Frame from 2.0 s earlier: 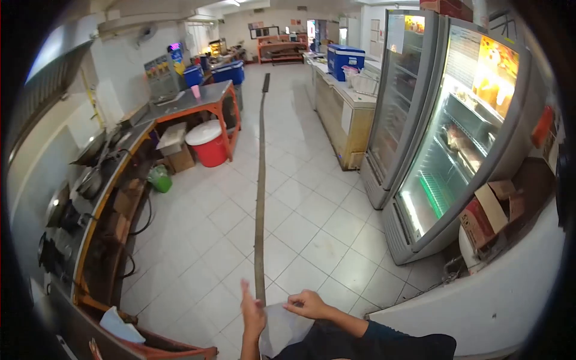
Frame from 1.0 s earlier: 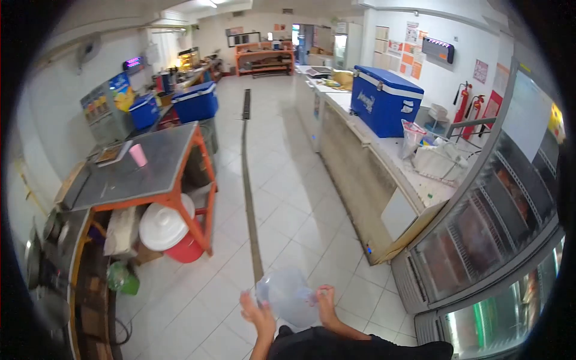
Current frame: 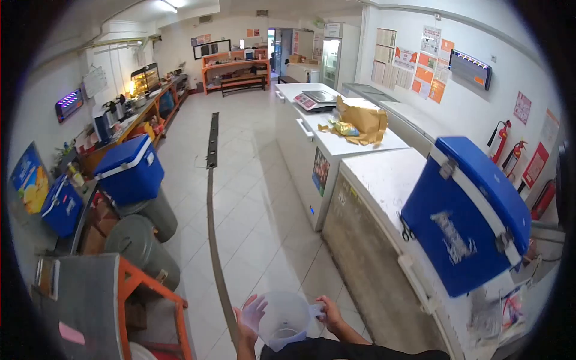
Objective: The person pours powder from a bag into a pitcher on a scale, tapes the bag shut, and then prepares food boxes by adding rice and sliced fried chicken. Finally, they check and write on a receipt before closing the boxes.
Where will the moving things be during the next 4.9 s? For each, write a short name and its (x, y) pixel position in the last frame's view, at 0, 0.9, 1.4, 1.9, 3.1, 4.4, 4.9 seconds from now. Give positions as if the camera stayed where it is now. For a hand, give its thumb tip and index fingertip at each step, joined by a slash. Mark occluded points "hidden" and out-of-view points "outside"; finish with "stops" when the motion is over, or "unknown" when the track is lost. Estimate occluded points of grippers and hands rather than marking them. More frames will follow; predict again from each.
translucent plastic pitcher: (283, 320) (318, 89) (323, 83) stops
yellow Nestea powder bag: (346, 129) (346, 129) (346, 129) (346, 129) (340, 120) (315, 118) (319, 108)
left hand: (237, 304)/(255, 294) (275, 142)/(275, 144) (281, 108)/(281, 108) (306, 107)/(309, 103) (306, 108)/(308, 104) (311, 111)/(317, 110) (318, 105)/(319, 105)
right hand: (323, 297)/(315, 302) (320, 87)/(326, 87) (320, 84)/(328, 82) (331, 125)/(334, 125) (337, 110)/(340, 113) (312, 117)/(319, 122) (316, 101)/(326, 104)

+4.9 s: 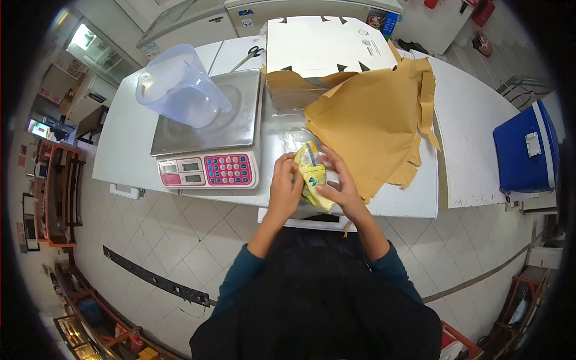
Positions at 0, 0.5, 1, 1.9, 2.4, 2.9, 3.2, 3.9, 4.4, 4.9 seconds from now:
yellow Nestea powder bag: (311, 174) (292, 187) (286, 192) (316, 185) (327, 188) (347, 193) (341, 158) (319, 171) stops
left hand: (301, 172)/(298, 167) (286, 195)/(280, 195) (276, 197)/(272, 198) (293, 190)/(300, 177) (292, 172)/(296, 168) (309, 183)/(309, 181) (306, 178)/(304, 170) (295, 151)/(294, 144) (290, 137)/(295, 139) (297, 148)/(298, 142)
right hand: (317, 189)/(325, 152) (286, 193)/(293, 161) (283, 203)/(294, 178) (323, 202)/(322, 170) (342, 203)/(330, 179) (368, 201)/(362, 177) (366, 164)/(357, 147) (334, 145)/(331, 128) (318, 129)/(324, 115) (315, 131)/(309, 122)

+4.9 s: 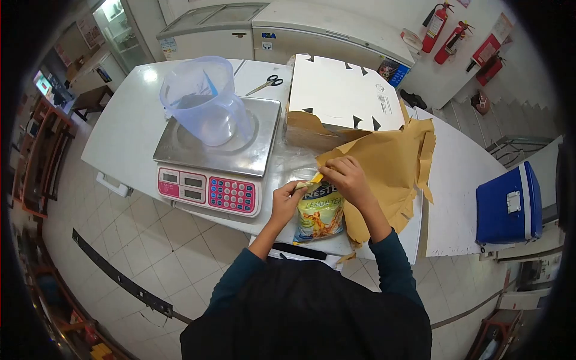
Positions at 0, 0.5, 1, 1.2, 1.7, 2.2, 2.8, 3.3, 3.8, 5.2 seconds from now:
yellow Nestea powder bag: (319, 211) (316, 212) (306, 203) (303, 204) (299, 204) (299, 211) (182, 235) (133, 204) (118, 187) (122, 69)
left hand: (306, 189)/(307, 183) (303, 194)/(305, 191) (299, 200)/(291, 184) (292, 197)/(289, 187) (288, 194)/(285, 187) (310, 238)/(298, 205) (180, 226)/(221, 215) (145, 204)/(172, 196) (121, 197)/(144, 181) (97, 81)/(100, 69)
right hand: (328, 177)/(325, 169) (324, 184)/(323, 182) (319, 188)/(319, 187) (316, 186)/(318, 186) (314, 187)/(315, 185) (320, 199)/(315, 200) (136, 239)/(151, 228) (100, 239)/(91, 227) (97, 196)/(94, 188) (217, 71)/(230, 63)

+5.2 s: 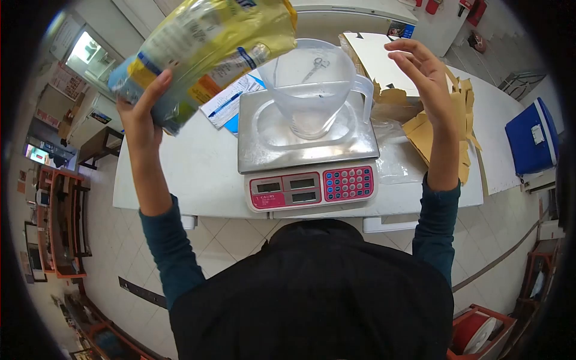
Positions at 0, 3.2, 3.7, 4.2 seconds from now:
yellow Nestea powder bag: (205, 52) (212, 57) (213, 53) (259, 46)
left hand: (162, 74)/(152, 62) (149, 61)/(156, 55) (148, 49)/(152, 39) outside
right hand: (394, 55)/(389, 47) outside outside outside

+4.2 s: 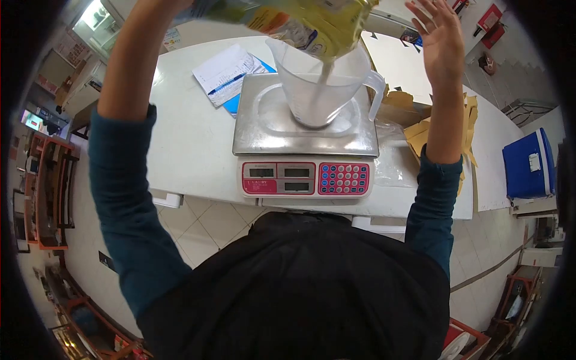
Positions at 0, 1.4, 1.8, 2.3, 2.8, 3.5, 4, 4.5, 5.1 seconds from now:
yellow Nestea powder bag: (284, 20) (241, 28) (216, 40) (238, 30) (209, 40) (214, 48) (200, 44) (180, 98) (114, 226)
left hand: outside (170, 5)/(168, 3) (169, 43)/(174, 37) (168, 11)/(167, 9) (166, 37)/(173, 33) (174, 61)/(181, 53) (168, 56)/(186, 43) (182, 131)/(193, 106) (126, 264)/(134, 261)
right hand: (437, 0)/outside (449, 60)/(440, 44) (444, 58)/(435, 46) (443, 63)/(435, 50) (443, 66)/(435, 53) (447, 76)/(440, 64) (438, 72)/(436, 62) (178, 155)/(202, 77) (124, 234)/(113, 213)

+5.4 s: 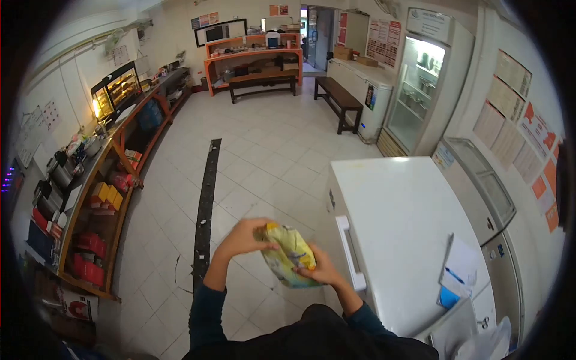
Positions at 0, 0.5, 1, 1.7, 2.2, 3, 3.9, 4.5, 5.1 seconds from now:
yellow Nestea powder bag: (290, 256) (254, 179) (220, 128) (201, 85) (190, 75) (186, 76) (176, 70) (166, 75) (166, 76)
left hand: (278, 248)/(276, 230) (246, 170)/(246, 164) (210, 128)/(210, 126) (197, 85)/(198, 83) (187, 77)/(189, 74) (183, 76)/(184, 75) (174, 68)/(174, 69) (165, 73)/(164, 74) (166, 77)/(167, 77)
right hand: (296, 269)/(299, 246) (263, 180)/(259, 174) (226, 126)/(220, 125) (204, 86)/(202, 85) (192, 74)/(191, 73) (187, 76)/(186, 78) (178, 70)/(177, 70) (166, 75)/(165, 75) (166, 74)/(165, 75)

